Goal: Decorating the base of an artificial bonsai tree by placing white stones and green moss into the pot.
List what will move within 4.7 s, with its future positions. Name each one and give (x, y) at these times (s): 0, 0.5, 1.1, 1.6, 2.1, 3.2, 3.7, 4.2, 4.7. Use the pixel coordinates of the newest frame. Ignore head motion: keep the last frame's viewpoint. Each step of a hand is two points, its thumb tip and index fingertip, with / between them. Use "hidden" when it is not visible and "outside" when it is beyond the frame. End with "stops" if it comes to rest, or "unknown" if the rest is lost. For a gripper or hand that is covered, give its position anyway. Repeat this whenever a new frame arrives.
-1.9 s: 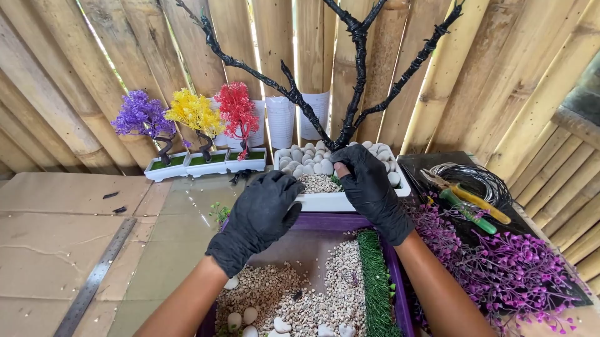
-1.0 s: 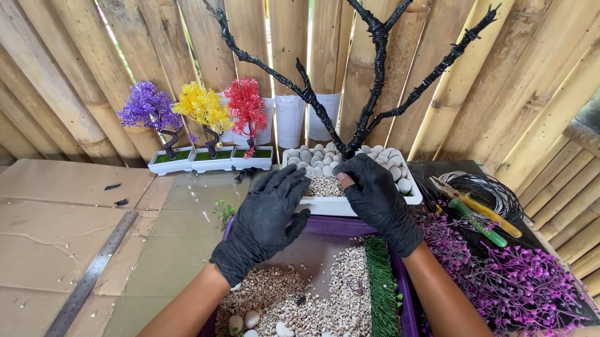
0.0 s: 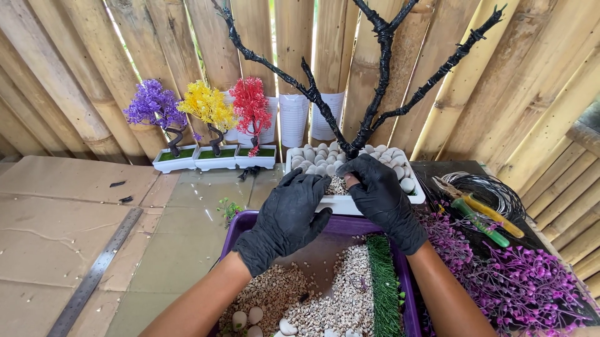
left hand: (332, 205)/(332, 177) (337, 207)/(340, 175) (336, 208)/(335, 183) (346, 206)/(349, 183) (345, 197)/(346, 176) (336, 202)/(331, 182) (334, 212)/(326, 182) (349, 221)/(340, 186) (344, 218)/(342, 186)
right hand: (342, 174)/(342, 165) (347, 160)/(341, 160) (350, 155)/(344, 156) (353, 155)/(346, 160) (352, 156)/(345, 159) (348, 161)/(345, 160) (346, 162)/(344, 160) stops

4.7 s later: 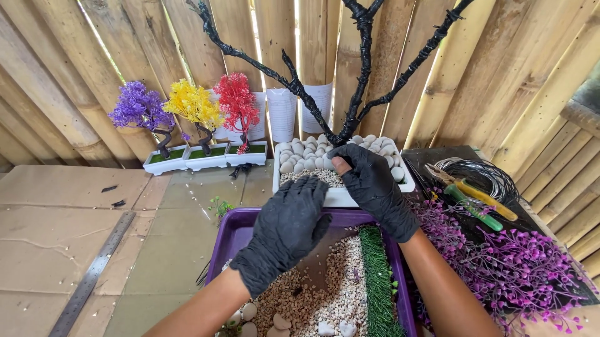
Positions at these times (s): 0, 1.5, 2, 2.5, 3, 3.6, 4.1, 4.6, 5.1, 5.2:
left hand: (334, 211)/(329, 179) (304, 212)/(300, 181) (298, 207)/(295, 177) (305, 205)/(307, 178) (321, 194)/(318, 171) (337, 200)/(333, 173) (343, 199)/(339, 175) (338, 196)/(333, 173) (331, 194)/(326, 172) (330, 198)/(324, 175)
right hand: (330, 157)/(332, 153) (327, 161)/(330, 155) (325, 164)/(331, 155) (326, 168)/(329, 155) (332, 162)/(329, 154) (340, 155)/(334, 152) (345, 154)/(335, 151) (348, 156)/(338, 149) (345, 153)/(336, 148) (344, 153)/(337, 147)

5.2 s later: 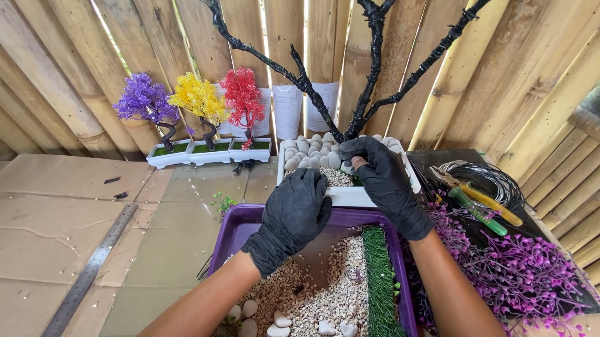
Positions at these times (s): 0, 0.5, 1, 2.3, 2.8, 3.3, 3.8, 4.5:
handful of small beige gravel: hidden hidden hidden hidden (262, 293) (275, 264) (299, 236) (349, 166)
left hand: (332, 197)/(327, 174) (298, 200)/(292, 176) (222, 265)/(220, 262) (238, 244)/(233, 237) (232, 244)/(236, 226) (236, 247)/(237, 225) (236, 244)/(237, 223) (231, 244)/(235, 222)
right hand: (348, 152)/(341, 146) (347, 152)/(342, 146) (351, 157)/(343, 151) (242, 314)/(222, 288) (244, 309)/(257, 301) (258, 261)/(281, 274) (288, 238)/(300, 251) (337, 150)/(351, 163)

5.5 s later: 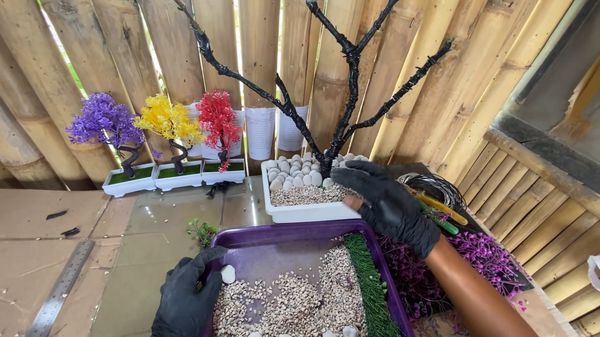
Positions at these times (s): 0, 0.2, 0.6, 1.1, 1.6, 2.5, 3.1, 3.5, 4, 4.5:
left hand: (216, 274)/(219, 250) (221, 272)/(218, 250) (231, 261)/(227, 227) (330, 214)/(331, 187) (329, 213)/(329, 193) (271, 275)/(277, 263) outside/(292, 329) outside (268, 319)/(248, 323) (266, 299)/(249, 309)
right hand: (346, 199)/(335, 175) (345, 211)/(335, 177) (340, 218)/(336, 177) (338, 224)/(340, 181) (344, 228)/(338, 191) (311, 326)/(277, 317) (330, 320)/(317, 323) (342, 312)/(333, 296) outside outside

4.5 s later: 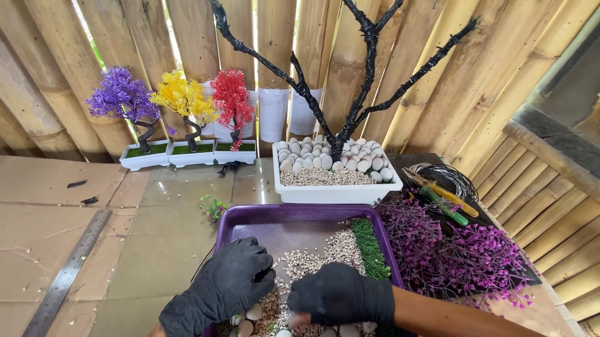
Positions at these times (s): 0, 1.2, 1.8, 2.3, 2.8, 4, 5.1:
left hand: (271, 271)/(255, 279) (272, 272)/(256, 278) (274, 273)/(259, 277) (279, 261)/(272, 260) (365, 201)/(375, 177) (381, 199)/(391, 170) (381, 202)/(390, 169)
right hand: (291, 317)/(303, 311) (322, 187)/(330, 200) (355, 144)/(357, 156) (376, 148)/(366, 144) (382, 154)/(382, 153) (384, 166)/(388, 162) (393, 151)/(396, 153)

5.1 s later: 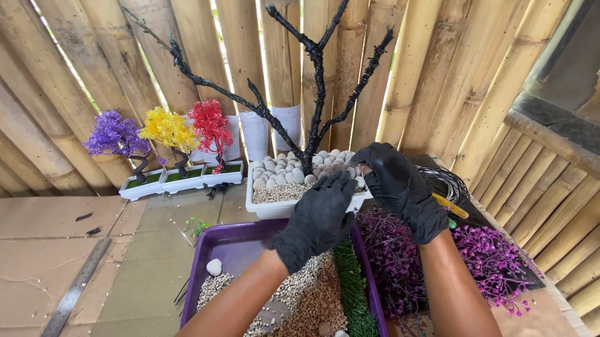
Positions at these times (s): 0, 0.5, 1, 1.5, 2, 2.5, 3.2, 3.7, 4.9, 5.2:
left hand: (351, 213)/(356, 180) (351, 221)/(356, 186) (346, 216)/(349, 183) (351, 219)/(359, 184) (333, 223)/(337, 193) (251, 231)/(256, 201) (251, 226)/(245, 195) (253, 230)/(246, 198) (281, 211)/(282, 181) (277, 215)/(280, 191)
right hand: (353, 162)/(356, 164) (357, 163)/(357, 165) (357, 164)/(356, 166) (357, 156)/(357, 156) (322, 237)/(326, 232) (279, 326)/(281, 310) (271, 208)/(276, 210) (256, 178)/(266, 176) (423, 142)/(454, 103) (352, 167)/(350, 162)

